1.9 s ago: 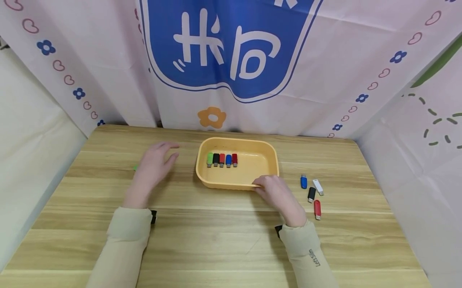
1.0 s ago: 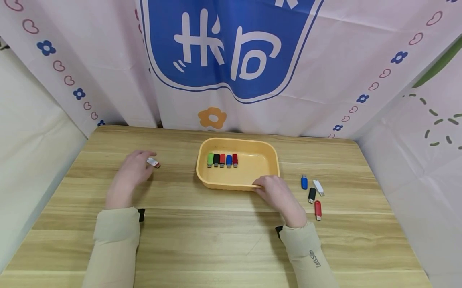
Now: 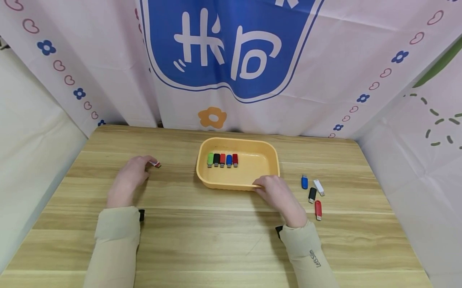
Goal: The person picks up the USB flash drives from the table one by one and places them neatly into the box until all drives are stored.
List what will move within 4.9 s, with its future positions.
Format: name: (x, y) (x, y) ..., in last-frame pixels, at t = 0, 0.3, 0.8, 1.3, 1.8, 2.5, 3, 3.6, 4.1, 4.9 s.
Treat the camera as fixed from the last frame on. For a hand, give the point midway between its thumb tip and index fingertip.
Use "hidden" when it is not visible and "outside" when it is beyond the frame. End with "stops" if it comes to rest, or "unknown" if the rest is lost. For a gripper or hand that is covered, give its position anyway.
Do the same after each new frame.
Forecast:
green USB flash drive: hidden (145, 173) (147, 174) (150, 171) (159, 162) (166, 156) (172, 155) (179, 148) (196, 148) (218, 150)
left hand: (146, 167) (143, 168) (142, 174) (146, 171) (157, 162) (164, 157) (170, 155) (176, 148) (193, 149) (216, 152)

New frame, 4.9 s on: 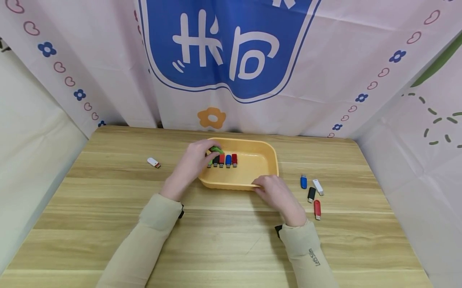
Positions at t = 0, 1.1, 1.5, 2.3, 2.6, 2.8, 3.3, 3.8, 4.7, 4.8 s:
green USB flash drive: (217, 150) (239, 159) (242, 161) (243, 161) (244, 161) (243, 162) (246, 164) (244, 165) stops
left hand: (215, 152) (236, 162) (238, 164) (239, 160) (239, 162) (239, 163) (242, 164) (240, 164) stops

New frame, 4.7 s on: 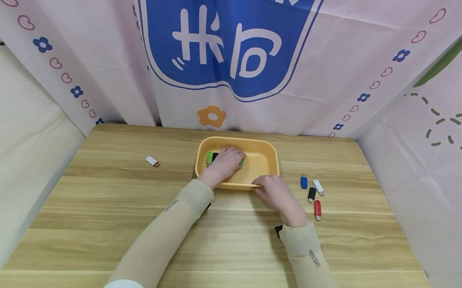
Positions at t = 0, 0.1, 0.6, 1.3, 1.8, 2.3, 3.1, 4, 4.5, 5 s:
left hand: (238, 162) (237, 162) (236, 159) (220, 153) (208, 148) (175, 141) (158, 152) (154, 159) (154, 163) (155, 165)

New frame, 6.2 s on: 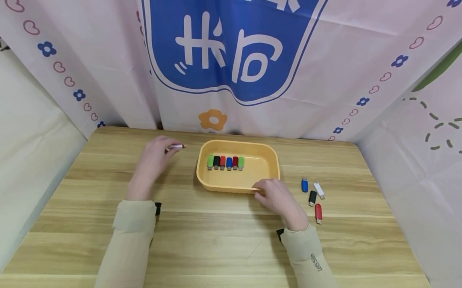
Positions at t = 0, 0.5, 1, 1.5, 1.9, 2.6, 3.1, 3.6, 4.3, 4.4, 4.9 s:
white and red USB flash drive: (177, 146) (186, 145) (193, 147) (211, 154) (227, 158) (240, 165) (246, 167) (249, 169) (250, 171) (249, 171) hidden
left hand: (175, 146) (183, 146) (191, 147) (209, 156) (222, 161) (236, 166) (243, 166) (244, 167) (244, 168) stops

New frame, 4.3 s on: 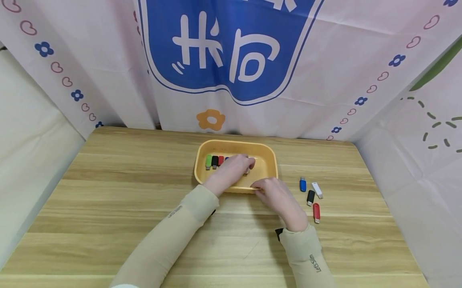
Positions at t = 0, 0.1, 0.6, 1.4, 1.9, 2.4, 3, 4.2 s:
left hand: (243, 168) (243, 168) (246, 167) (241, 165) (240, 163) (240, 163) (234, 155) (209, 189)

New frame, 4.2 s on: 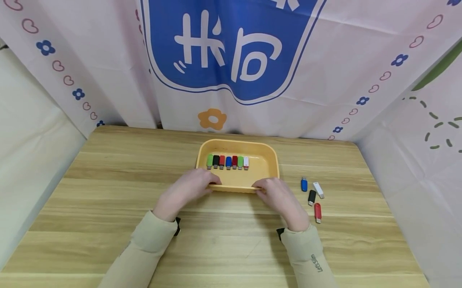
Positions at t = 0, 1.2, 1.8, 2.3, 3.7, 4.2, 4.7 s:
red USB flash drive: (318, 212) (318, 212) (318, 212) (317, 212) (309, 188) (287, 170) (274, 165)
right hand: (247, 190) (290, 182) (311, 201) (309, 206) (300, 184) (279, 167) (266, 162)

